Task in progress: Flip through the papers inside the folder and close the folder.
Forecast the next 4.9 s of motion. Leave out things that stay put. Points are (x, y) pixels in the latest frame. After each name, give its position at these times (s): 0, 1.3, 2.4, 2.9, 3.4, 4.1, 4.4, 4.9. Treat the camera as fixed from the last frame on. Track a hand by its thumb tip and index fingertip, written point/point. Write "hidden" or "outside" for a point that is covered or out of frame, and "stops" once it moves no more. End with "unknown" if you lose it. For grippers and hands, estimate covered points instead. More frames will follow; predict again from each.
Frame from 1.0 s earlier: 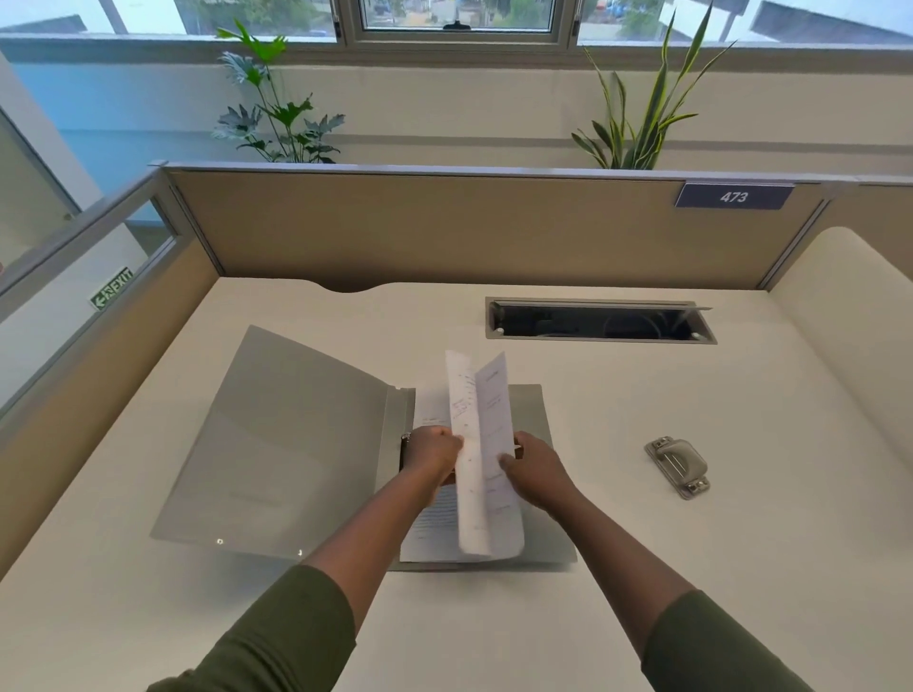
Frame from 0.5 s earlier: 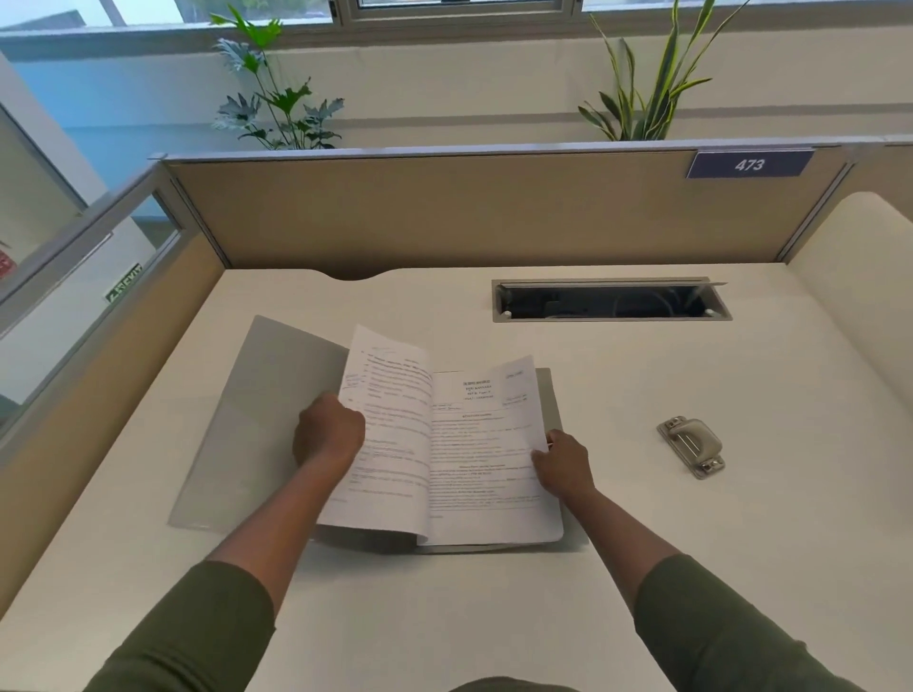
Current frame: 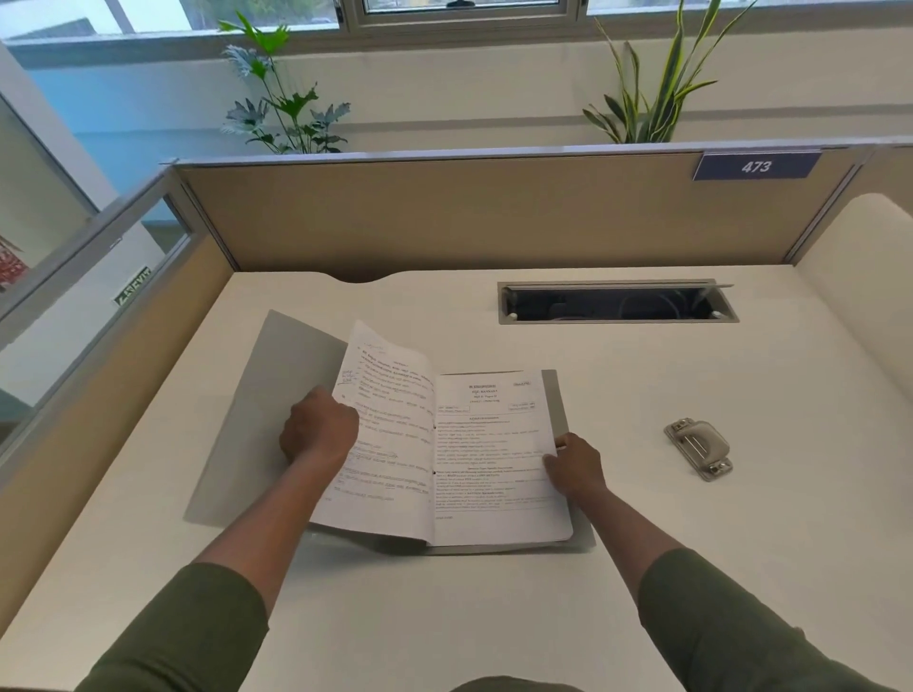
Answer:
grey ring binder folder: (388, 457) (388, 457) (388, 457) (388, 457) (388, 457) (396, 455) (402, 453) (479, 445)
stack of white printed papers: (448, 452) (490, 461) (498, 465) stops
left hand: (335, 411)/(333, 411) (315, 404)/(324, 397) (408, 448)/(408, 445) (437, 434)/(417, 444) (420, 452)/(437, 447) (267, 386)/(231, 370) (288, 355)/(282, 351) (503, 351)/(488, 362)
right hand: (553, 457)/(554, 450) (544, 444)/(540, 437) (436, 450)/(427, 449) (438, 453)/(430, 451) (446, 444)/(441, 437) (522, 446)/(529, 423) (536, 457)/(540, 440) (524, 344)/(499, 371)

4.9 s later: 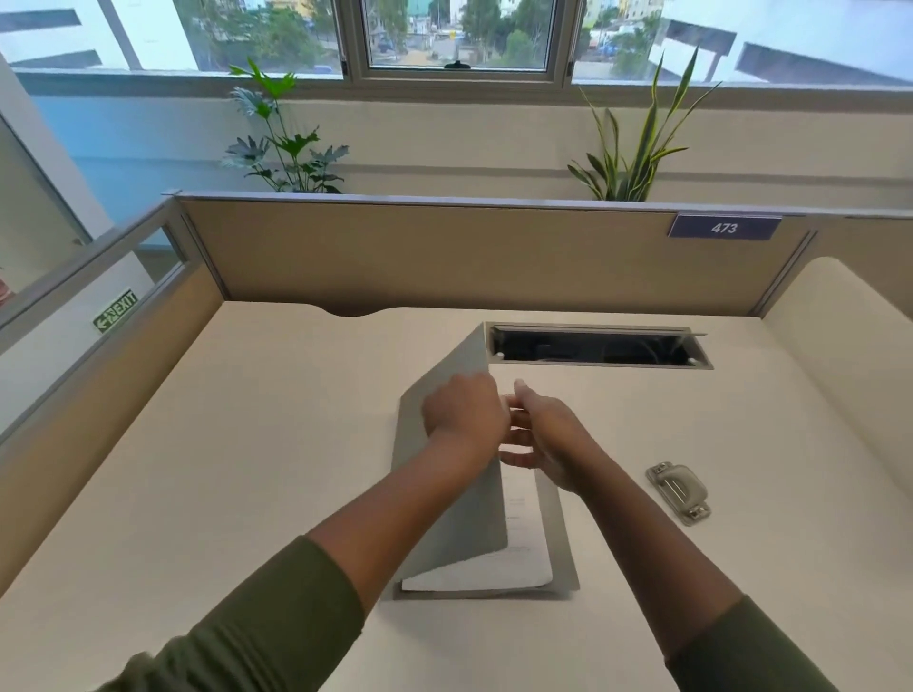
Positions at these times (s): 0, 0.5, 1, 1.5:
grey ring binder folder: (468, 482) (485, 491) (482, 503) (537, 463)
left hand: (494, 389)/(479, 400) (431, 448)/(409, 444) (409, 466)/(403, 484) (492, 431)/(474, 444)
right hand: (515, 384)/(489, 409) (543, 459)/(537, 454) (551, 483)/(565, 484) (603, 446)/(602, 454)

